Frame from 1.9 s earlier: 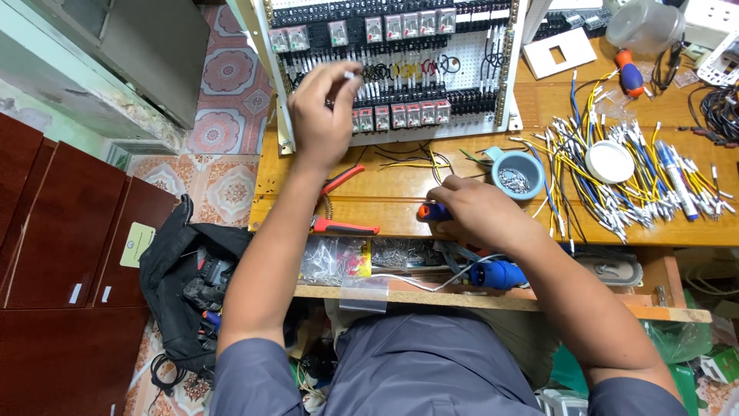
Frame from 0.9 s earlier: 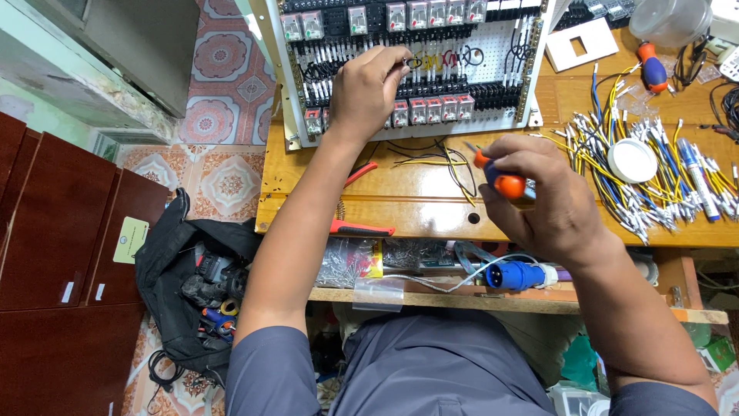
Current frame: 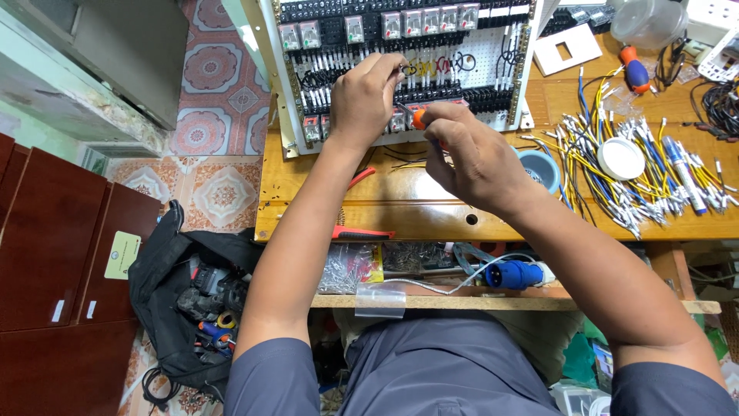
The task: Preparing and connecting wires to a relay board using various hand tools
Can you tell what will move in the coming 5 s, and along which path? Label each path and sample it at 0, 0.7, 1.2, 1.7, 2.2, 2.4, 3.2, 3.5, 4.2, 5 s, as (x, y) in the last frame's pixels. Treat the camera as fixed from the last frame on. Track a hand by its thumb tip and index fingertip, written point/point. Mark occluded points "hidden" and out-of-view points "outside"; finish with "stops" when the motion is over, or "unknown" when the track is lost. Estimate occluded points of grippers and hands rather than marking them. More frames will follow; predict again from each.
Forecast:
orange and blue screwdriver: (425, 120) (418, 114) (412, 123) (404, 118) (398, 123) (395, 126) (429, 124) (462, 88) (452, 103) (442, 111)
right hand: (434, 139)/(432, 134) (430, 140)/(421, 139) (395, 148)/(378, 121) (385, 140)/(402, 131) (382, 143)/(379, 119) (396, 135)/(381, 133) (412, 132)/(415, 130) (454, 103)/(454, 102) (450, 121)/(445, 118) (438, 127)/(435, 124)

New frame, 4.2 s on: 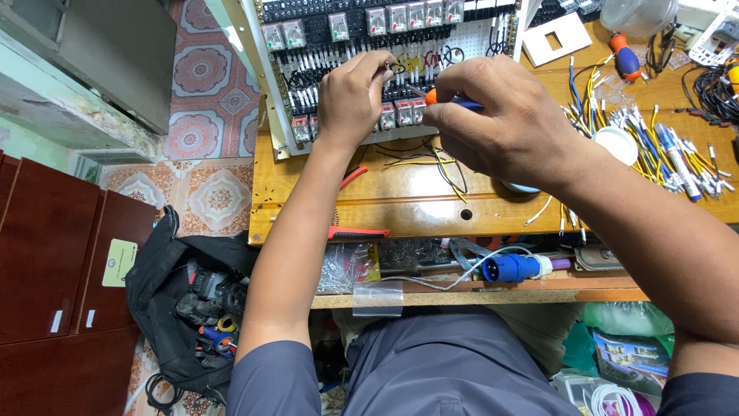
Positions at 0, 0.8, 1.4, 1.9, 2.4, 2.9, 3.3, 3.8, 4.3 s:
orange and blue screwdriver: (441, 98) (431, 107) (411, 112) (400, 112) (391, 116) (390, 113) (391, 115) (400, 112) (397, 124)
right hand: (440, 116)/(434, 113) (428, 123)/(425, 120) (407, 130)/(406, 123) (379, 141)/(385, 105) (396, 143)/(379, 114) (398, 124)/(385, 110) (396, 141)/(388, 118) (406, 133)/(391, 110) (396, 135)/(408, 116)

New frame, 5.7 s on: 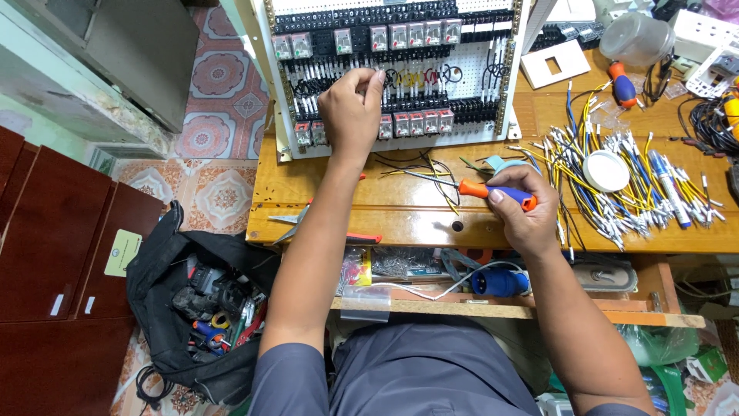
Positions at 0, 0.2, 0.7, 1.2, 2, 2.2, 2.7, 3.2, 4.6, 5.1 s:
orange and blue screwdriver: (478, 191) (476, 191) (476, 193) (477, 193) (481, 182) (486, 149) (424, 70) (397, 60) (376, 44) (373, 53)
looped black wire with white sleeves: (387, 76) (384, 78) (384, 79) (385, 80) (389, 78) (391, 77) (384, 77) (385, 78) (369, 83) (364, 83)
right hand: (492, 193)/(493, 185) (488, 195)/(491, 186) (490, 196)/(493, 187) (489, 196)/(491, 187) (492, 191)/(497, 181) (491, 163)/(498, 151) (419, 78)/(442, 59) (397, 70)/(410, 52) (395, 59)/(376, 51) (395, 72)/(368, 65)

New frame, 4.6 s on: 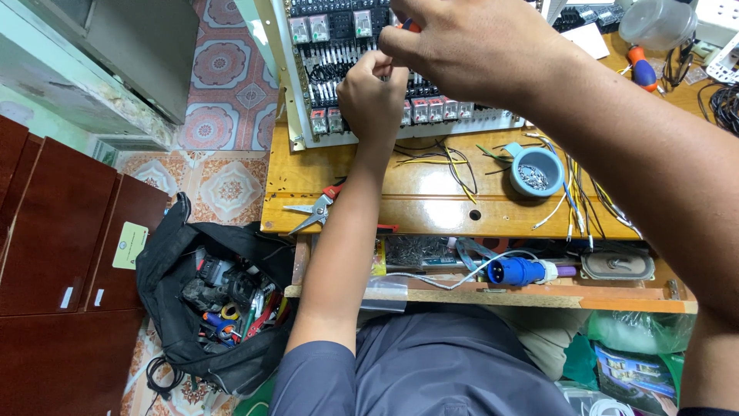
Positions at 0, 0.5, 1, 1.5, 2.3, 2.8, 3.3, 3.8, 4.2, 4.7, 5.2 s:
orange and blue screwdriver: (408, 27) (404, 36) (396, 36) (398, 38) (404, 30) (401, 29) (403, 24) (406, 25) (405, 27) hidden hidden
left hand: (397, 63)/(400, 72) (398, 61)/(399, 76) (393, 67)/(395, 78) (390, 65)/(390, 83) (414, 48)/(396, 79) (410, 51)/(401, 75) (401, 57)/(402, 70) (397, 56)/(402, 73) (399, 50)/(391, 71) (390, 57)/(391, 69) (396, 54)/(389, 71)
right hand: (427, 43)/(408, 34) (426, 56)/(399, 49) (406, 59)/(411, 49) (412, 68)/(392, 61) (402, 59)/(414, 52) (399, 59)/(405, 49) (419, 48)/(409, 40) (426, 51)/(414, 42) (425, 57)/(408, 49) (403, 38)/(393, 29) (395, 49)/(387, 27)

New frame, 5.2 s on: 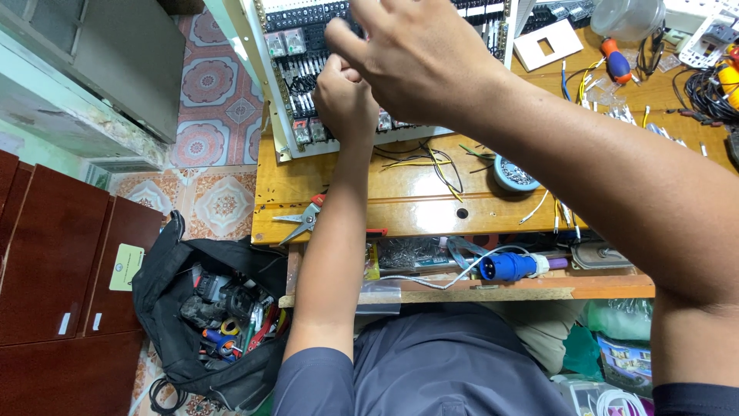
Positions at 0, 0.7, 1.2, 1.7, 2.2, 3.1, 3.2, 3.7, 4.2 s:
orange and blue screwdriver: hidden hidden (378, 66) (404, 41) (447, 68) (445, 60) stops
left hand: (369, 62)/(364, 79) (372, 53)/(360, 82) (365, 56)/(360, 61) (367, 65)/(355, 82) stops
right hand: (364, 57)/(353, 38) (362, 56)/(358, 52) (345, 60)/(380, 55) (394, 40)/(409, 28) (409, 66)/(407, 69) (381, 62)/(392, 69) (389, 60)/(395, 69) (386, 55)/(391, 63) (386, 60)/(394, 62)

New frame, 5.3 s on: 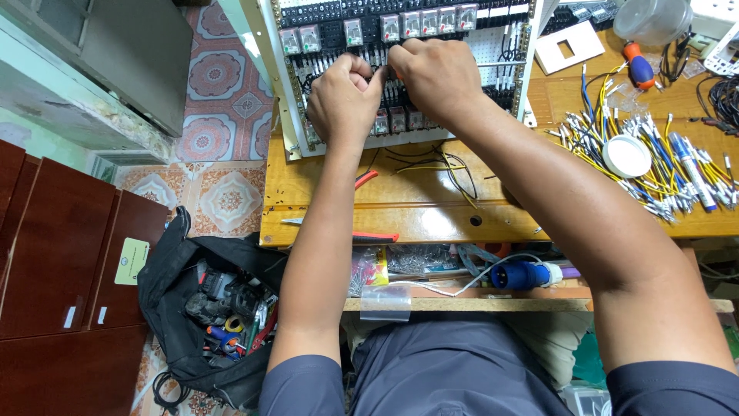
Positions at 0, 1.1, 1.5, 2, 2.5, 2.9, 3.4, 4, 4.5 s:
orange and blue screwdriver: (464, 67) (472, 222) (468, 223) (479, 223) stops
looped black wire with white sleeves: (386, 70) (405, 72) stops
short black wire: hidden hidden (474, 174) (476, 185) (483, 183) (469, 203) (456, 232) (399, 224) (304, 226)
left hand: (385, 71)/(369, 80) (407, 76)/(407, 92) (453, 178)/(459, 173) (461, 179)/(460, 179) (478, 173)/(476, 173) (462, 206)/(462, 200) (451, 234)/(453, 234) (394, 234)/(399, 230) (295, 234)/(305, 225)
right hand: (404, 62)/(409, 71) (452, 231)/(440, 216) (454, 232)/(453, 216) (484, 202)/(484, 195) (499, 190)/(502, 178) (483, 201)/(482, 198) (464, 234)/(471, 233) (487, 209)/(488, 208) (359, 255)/(331, 206)

